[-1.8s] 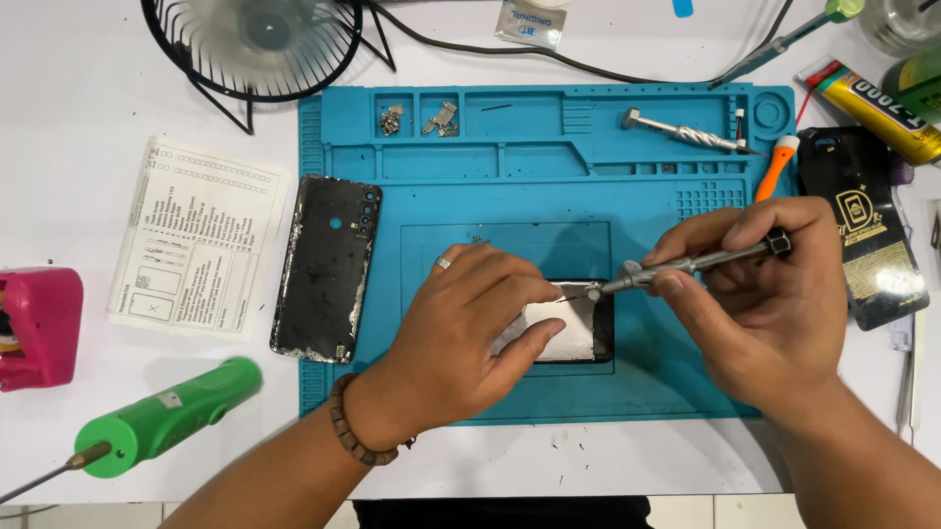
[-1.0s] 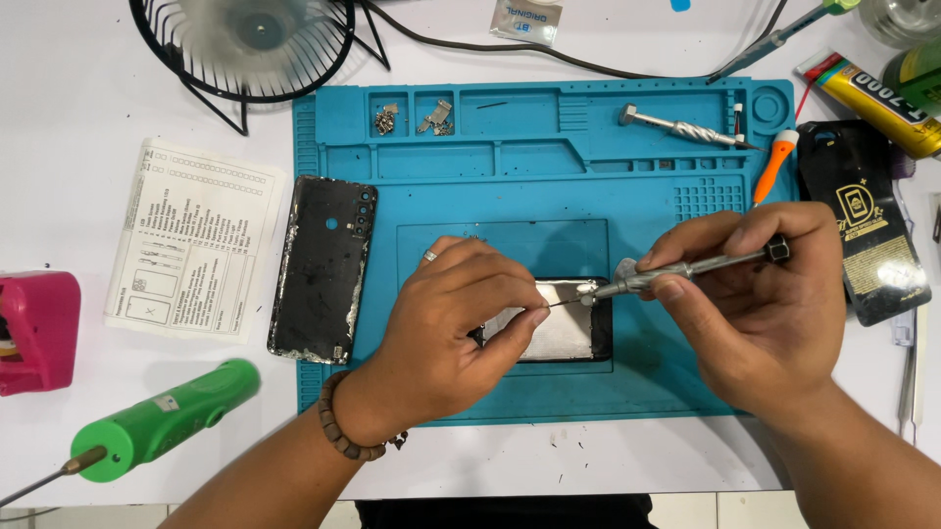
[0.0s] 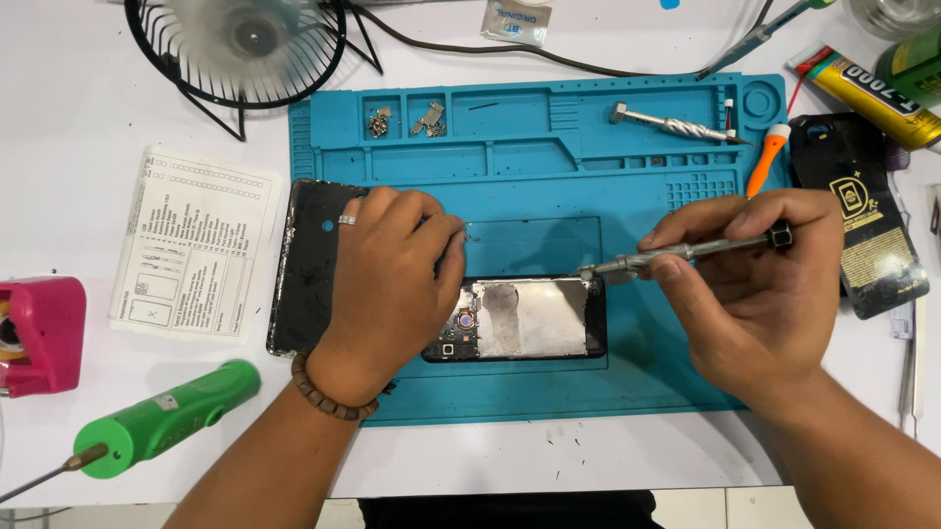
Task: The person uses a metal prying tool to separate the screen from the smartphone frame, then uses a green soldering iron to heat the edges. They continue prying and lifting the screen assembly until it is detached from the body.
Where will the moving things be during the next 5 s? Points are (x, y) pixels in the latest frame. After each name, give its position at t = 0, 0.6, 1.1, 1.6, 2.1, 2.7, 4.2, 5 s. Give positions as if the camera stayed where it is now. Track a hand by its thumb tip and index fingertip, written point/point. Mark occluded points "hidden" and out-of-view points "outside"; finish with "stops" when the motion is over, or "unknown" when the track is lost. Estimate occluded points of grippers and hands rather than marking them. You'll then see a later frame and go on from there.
silver precision screwdriver with black cap: (684, 253) (654, 268) (732, 258) (662, 279) (645, 301) (642, 300) (634, 306) (633, 306)
left hand: (458, 230)/(458, 236) (533, 303)/(524, 309) (443, 249)/(432, 283) (413, 216)/(397, 176) (454, 235)/(441, 206) (470, 244)/(462, 221) (474, 250)/(469, 224) (477, 251)/(469, 228)
right hand: (665, 260)/(743, 235) (642, 280)/(710, 250) (708, 251)/(805, 228) (633, 278)/(677, 254) (612, 306)/(660, 293) (597, 347)/(666, 288) (621, 322)/(654, 303) (620, 308)/(653, 308)

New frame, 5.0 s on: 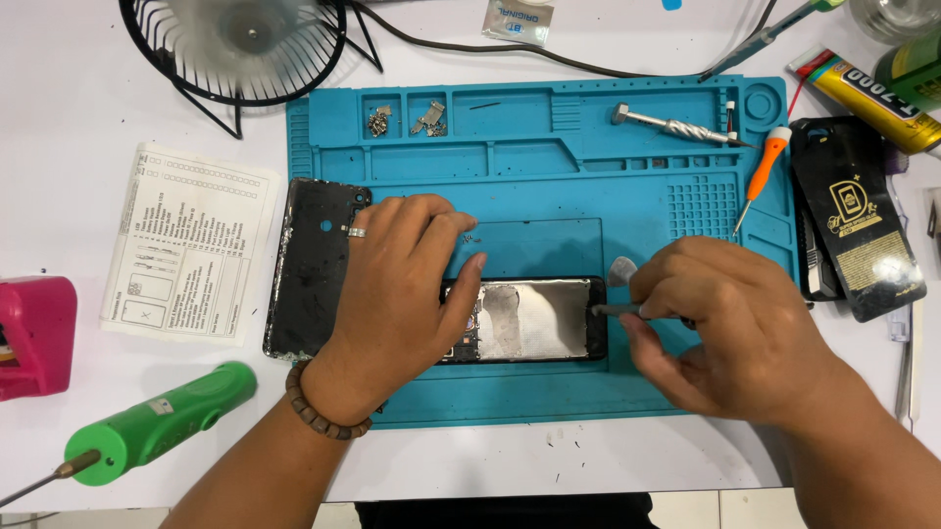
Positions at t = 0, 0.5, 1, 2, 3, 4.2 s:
silver precision screwdriver with black cap: (638, 310) (640, 310) (644, 305) (680, 288) (627, 338) (639, 328)
left hand: (480, 253)/(472, 230) (481, 255)/(473, 228) (486, 258)/(478, 231) (470, 234)/(467, 243) (479, 247)/(479, 239) (488, 256)/(484, 246)
right hand: (625, 312)/(659, 312) (625, 310)/(665, 310) (624, 310)/(669, 301) (661, 288)/(722, 275) (595, 342)/(657, 354) (607, 337)/(661, 333)

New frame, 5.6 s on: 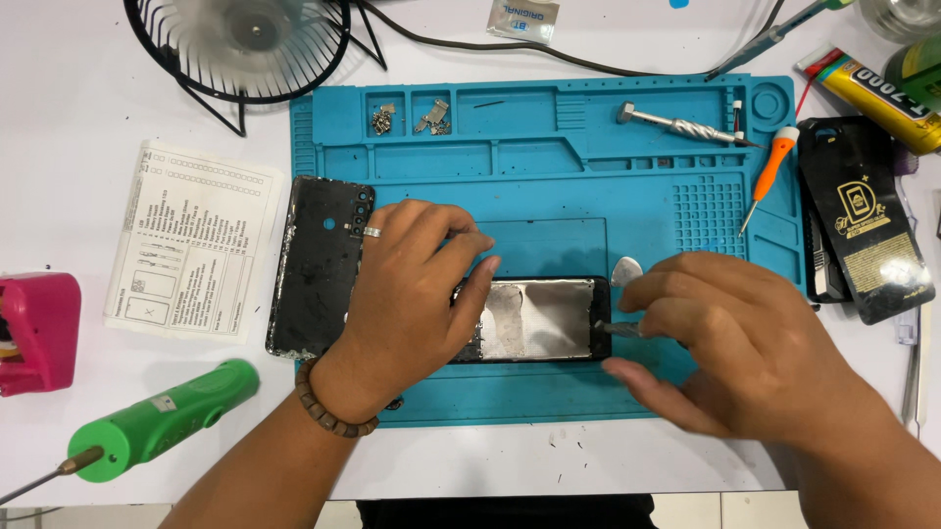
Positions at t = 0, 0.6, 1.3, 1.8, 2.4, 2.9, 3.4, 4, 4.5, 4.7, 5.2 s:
silver precision screwdriver with black cap: (635, 331) (640, 332) (627, 332) (633, 330) (657, 315) (685, 311) (651, 336) (638, 332) (633, 344) (630, 345) (635, 338)
left hand: (495, 258)/(491, 247) (495, 260)/(491, 246) (495, 258)/(491, 248) (497, 261)/(493, 248) (559, 332)/(553, 325) (468, 234)/(471, 232) (550, 374)/(556, 288) (533, 359)/(546, 282) (536, 353)/(542, 281) stops
right hand: (608, 364)/(656, 330) (599, 345)/(667, 333) (646, 339)/(651, 339) (636, 336)/(653, 330) (646, 338)/(710, 306) (662, 316)/(725, 295) (631, 333)/(662, 327) (617, 333)/(656, 328) (606, 346)/(651, 340) (597, 356)/(649, 346) (598, 343)/(651, 332)

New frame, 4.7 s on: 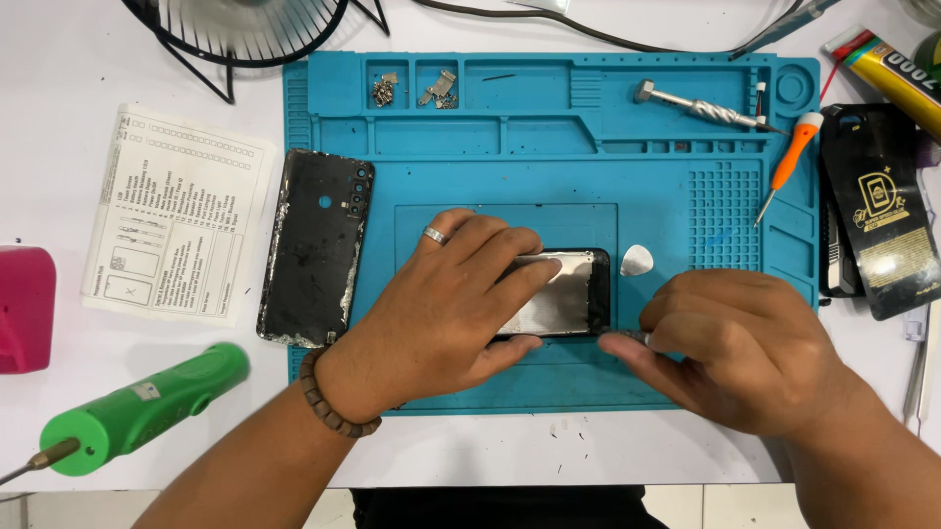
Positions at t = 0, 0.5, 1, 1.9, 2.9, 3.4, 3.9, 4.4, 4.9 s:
right hand: (609, 348)/(667, 340) (610, 335)/(668, 325) (616, 333)/(672, 325) (658, 354)/(653, 363) (643, 356)/(654, 355) (638, 356)/(654, 354) (639, 354)/(656, 352) (641, 362)/(657, 357) (645, 357)/(655, 362)

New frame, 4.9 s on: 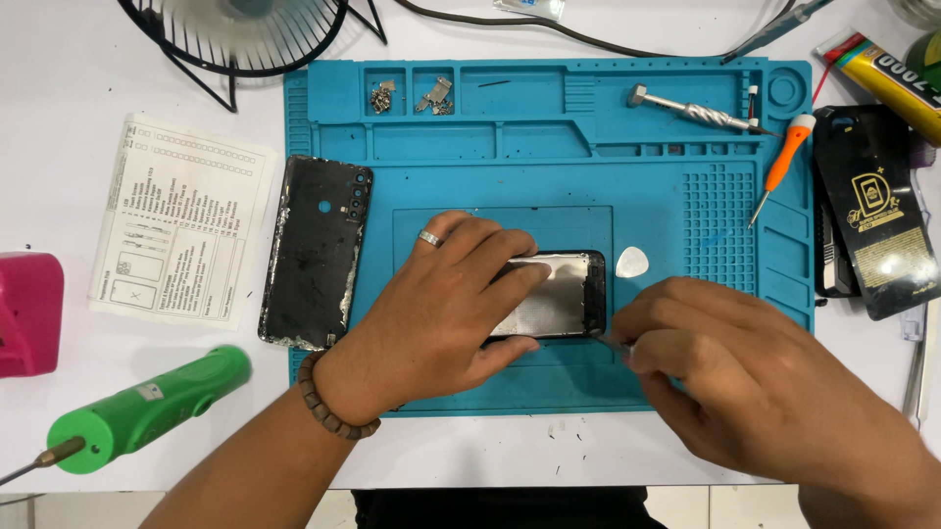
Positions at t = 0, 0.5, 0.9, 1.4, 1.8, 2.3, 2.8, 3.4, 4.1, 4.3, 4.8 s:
silver precision screwdriver with black cap: (626, 348) (631, 346) (676, 315) (712, 273) (697, 225) (672, 228) (664, 235) (651, 246) stops
opened smartphone body: (528, 303) (529, 301) (539, 304) (539, 304) (539, 304) (539, 304) (614, 309) (608, 255) (467, 298) (464, 300) (446, 295)
green soldering iron tool: (144, 410) (144, 410) (144, 410) (144, 410) (144, 410) (144, 410) (144, 410) (135, 290) (608, 408) (592, 408) (577, 396)
left hand: (540, 349)/(540, 276) (540, 350)/(541, 277) (554, 361)/(562, 282) (535, 295)/(530, 305) (457, 208)/(456, 221) (508, 263)/(492, 243) (602, 339)/(624, 257) (584, 283)/(566, 263) (493, 299)/(476, 231) (498, 303)/(476, 238) (486, 294)/(460, 247)
right hand: (638, 356)/(647, 360) (640, 349)/(647, 353) (662, 343)/(710, 309) (694, 294)/(798, 263) (682, 234)/(750, 218) (669, 247)/(702, 238) (657, 316)/(674, 272) (58, 416)/(186, 321) (609, 424)/(571, 354) (587, 429)/(562, 347) (573, 415)/(554, 356)

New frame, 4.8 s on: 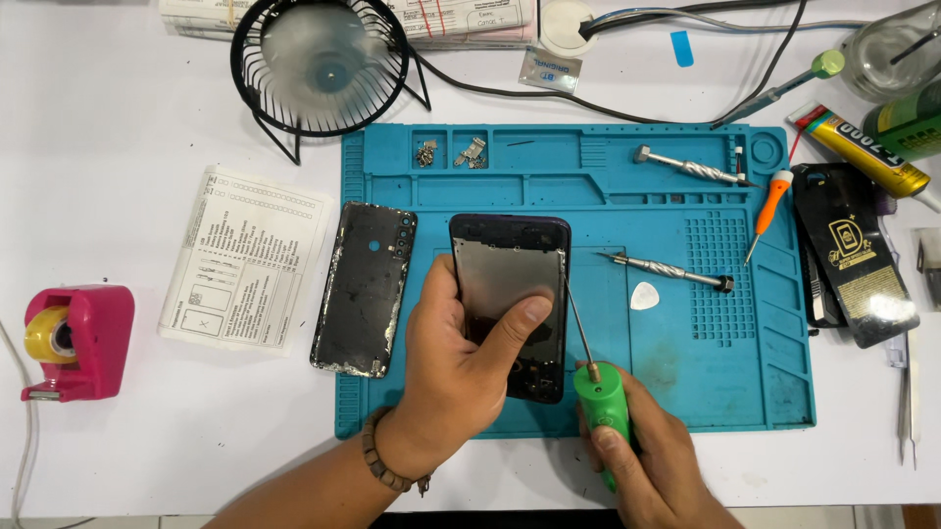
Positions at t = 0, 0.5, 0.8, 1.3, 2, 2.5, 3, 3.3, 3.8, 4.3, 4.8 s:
opened smartphone body: (510, 303) (512, 308) (501, 301) (507, 304) (511, 322) (496, 305) (507, 307) (510, 308) (509, 304) (529, 311) (548, 302)
green soldering iron tool: (603, 406) (607, 388) (608, 403) (599, 392) (603, 379) (593, 403) (592, 390) (594, 384) (621, 393) (630, 381) (676, 377)
left hand: (538, 304)/(511, 269) (539, 307)/(513, 281) (526, 296)/(503, 269) (535, 301)/(508, 273) (545, 337)/(506, 299) (528, 308)/(491, 285) (536, 309)/(502, 286) (539, 309)/(505, 286) (538, 313)/(498, 275) (555, 323)/(519, 286) (564, 336)/(525, 290)
right hand: (602, 419)/(580, 370) (605, 400)/(584, 349) (606, 419)/(580, 355) (599, 407)/(580, 355) (605, 394)/(579, 347) (593, 417)/(570, 357) (590, 406)/(570, 354) (592, 399)/(569, 355) (621, 407)/(592, 344) (627, 397)/(616, 341) (666, 402)/(659, 344)

